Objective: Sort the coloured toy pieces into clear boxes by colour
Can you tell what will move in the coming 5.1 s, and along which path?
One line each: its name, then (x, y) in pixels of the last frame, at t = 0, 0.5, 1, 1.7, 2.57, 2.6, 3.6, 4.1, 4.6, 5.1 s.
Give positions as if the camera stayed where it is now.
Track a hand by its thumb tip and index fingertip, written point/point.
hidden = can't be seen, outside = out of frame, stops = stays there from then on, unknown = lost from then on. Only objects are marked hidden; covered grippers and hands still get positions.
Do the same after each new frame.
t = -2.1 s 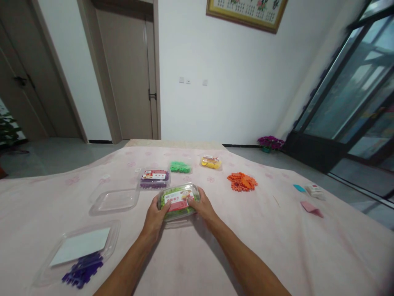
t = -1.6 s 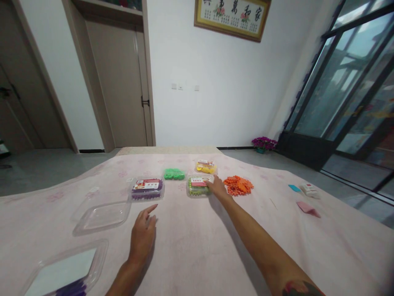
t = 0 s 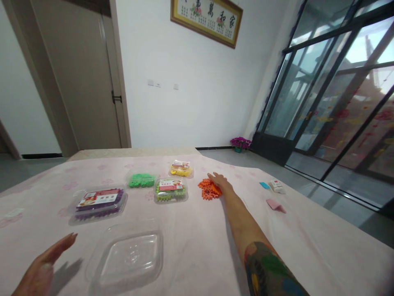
open clear plastic box: (128, 258) (134, 257) (114, 253) (127, 256) (132, 253) (132, 253) (131, 253) (132, 254) stops
pile of orange toy pieces: (210, 189) (198, 219) (146, 270) stops
small bunch of orange toy pieces: hidden hidden hidden (179, 216) (106, 258) (105, 259) stops
solid orange toy piece: hidden hidden hidden hidden hidden hidden hidden (188, 218) (184, 212) (154, 200)
right hand: (209, 175)/(214, 174) (194, 201)/(198, 200) (183, 203)/(185, 208) (180, 213)/(180, 211) (115, 241)/(118, 235) (116, 240)/(119, 233) (197, 228)/(198, 208) (188, 217)/(189, 213) (182, 214)/(181, 205) (152, 197)/(159, 189)

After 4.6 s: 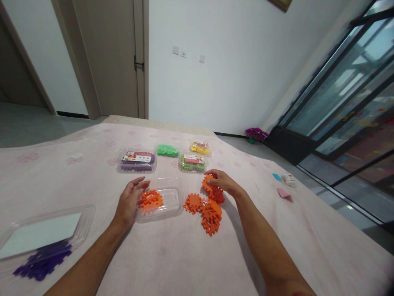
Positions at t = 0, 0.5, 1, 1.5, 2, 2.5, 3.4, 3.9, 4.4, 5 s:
solid orange toy piece: (209, 182) (191, 166) (161, 173) (175, 165) (169, 194) (169, 194) hidden hidden hidden hidden
orange frame toy piece: hidden (190, 181) (157, 189) (154, 189) (154, 186) (155, 186) hidden hidden hidden hidden
solid orange toy piece: (194, 203) (194, 203) (194, 203) (194, 203) (194, 203) (194, 203) (192, 203) (191, 191) (157, 183) (149, 194)
left hand: (145, 189)/(144, 179) (146, 188)/(145, 179) (156, 189)/(156, 190) (154, 189)/(154, 193) (151, 185)/(154, 187) (151, 185)/(155, 187) (148, 188)/(148, 178) (139, 189)/(138, 177) (138, 184)/(141, 176) (144, 186)/(142, 176)
right hand: (208, 183)/(205, 176) (190, 164)/(192, 160) (161, 168)/(165, 166) (176, 162)/(179, 159) (171, 186)/(164, 187) (170, 182)/(161, 178) (197, 207)/(193, 195) (193, 197)/(193, 189) (156, 187)/(158, 180) (156, 186)/(154, 181)

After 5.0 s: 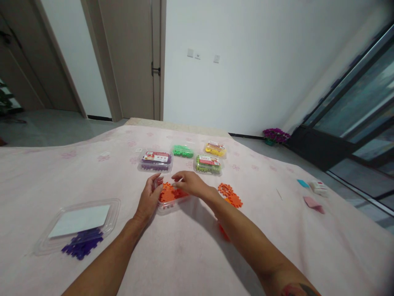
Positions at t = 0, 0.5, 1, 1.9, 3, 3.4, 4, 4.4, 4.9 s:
orange frame toy piece: (225, 190) (225, 189) (218, 172) (183, 188) (184, 190) (184, 190) hidden hidden hidden
solid orange toy piece: hidden (234, 202) (234, 202) hidden (232, 192) (195, 173) (168, 192) stops
right hand: (173, 186)/(171, 180) (226, 194)/(224, 183) (214, 173)/(217, 170) (187, 187)/(182, 181) (233, 196)/(233, 191) (194, 174)/(194, 170) (170, 197)/(165, 189) (214, 195)/(210, 187) (231, 228)/(220, 209)

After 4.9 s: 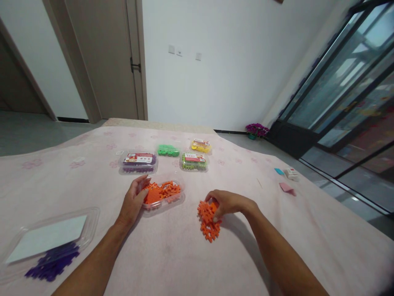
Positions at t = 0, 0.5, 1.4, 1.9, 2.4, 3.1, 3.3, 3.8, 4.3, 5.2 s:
open clear plastic box: (163, 195) (163, 195) (159, 194) (154, 190) (155, 192) (157, 191) (157, 191) (158, 191) (158, 191) (154, 193)
pile of orange toy pieces: (210, 224) (210, 224) (210, 224) (205, 225) (186, 181) (199, 189) (199, 189) hidden hidden hidden
solid orange toy piece: (208, 210) (201, 211) (161, 183) (161, 183) (161, 183) (161, 183) (161, 183) (161, 183) hidden hidden
orange frame toy piece: hidden hidden (193, 257) (193, 257) (184, 180) (189, 183) (186, 183) (171, 169) (164, 177) (147, 188)
left hand: (148, 189)/(147, 177) (148, 189)/(147, 177) (143, 188)/(142, 176) (137, 186)/(135, 174) (138, 185)/(136, 174) (140, 184)/(139, 173) stops
right hand: (217, 220)/(207, 203) (206, 218)/(198, 202) (177, 173)/(177, 169) (200, 279)/(185, 240) (186, 183)/(184, 175) (194, 187)/(194, 183) (195, 185)/(195, 180) (169, 169)/(172, 169) (163, 176)/(168, 178) (147, 185)/(145, 183)

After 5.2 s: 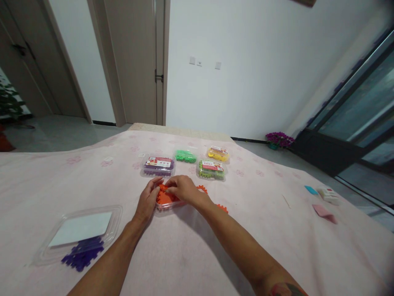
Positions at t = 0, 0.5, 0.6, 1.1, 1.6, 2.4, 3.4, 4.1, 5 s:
solid orange toy piece: (222, 210) (222, 210) (222, 210) (222, 210) (214, 200) (200, 175) (181, 191) hidden hidden
orange frame toy piece: (202, 190) (202, 191) (202, 191) (202, 191) (202, 191) (199, 176) (174, 182) (166, 190) (168, 192)
left hand: (160, 187)/(162, 179) (168, 190)/(168, 192) (169, 192)/(169, 196) (171, 193)/(168, 197) (169, 188)/(164, 181) (169, 188)/(165, 182) (168, 185)/(167, 187) (161, 193)/(163, 182) (164, 190)/(166, 189)
right hand: (166, 191)/(164, 188) (182, 191)/(179, 188) (185, 193)/(182, 191) (209, 189)/(206, 185) (214, 200)/(213, 196) (201, 176)/(205, 172) (184, 183)/(180, 178) (177, 193)/(170, 193) (172, 189)/(166, 188)

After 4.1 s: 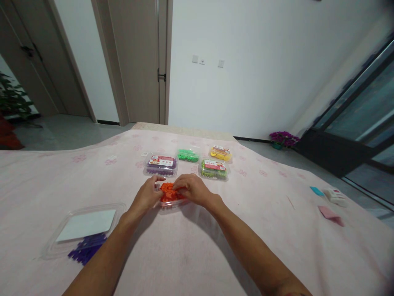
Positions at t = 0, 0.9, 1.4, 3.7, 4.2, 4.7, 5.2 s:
clear lid with white label: (87, 227) (87, 227) (87, 227) (94, 220) (99, 214) (106, 207) (106, 207)
orange frame toy piece: (168, 189) (170, 191) (170, 187) (172, 186) (175, 185) (174, 184) (176, 178)
left hand: (163, 191)/(165, 181) (167, 189)/(169, 188) (162, 193)/(167, 187) (76, 221)/(73, 213) unknown
right hand: (179, 192)/(172, 192) (174, 188)/(169, 187) (177, 186)/(175, 186) (178, 191)/(175, 179) (184, 177)/(184, 179) (180, 180)/(182, 182) (181, 176)/(182, 178)

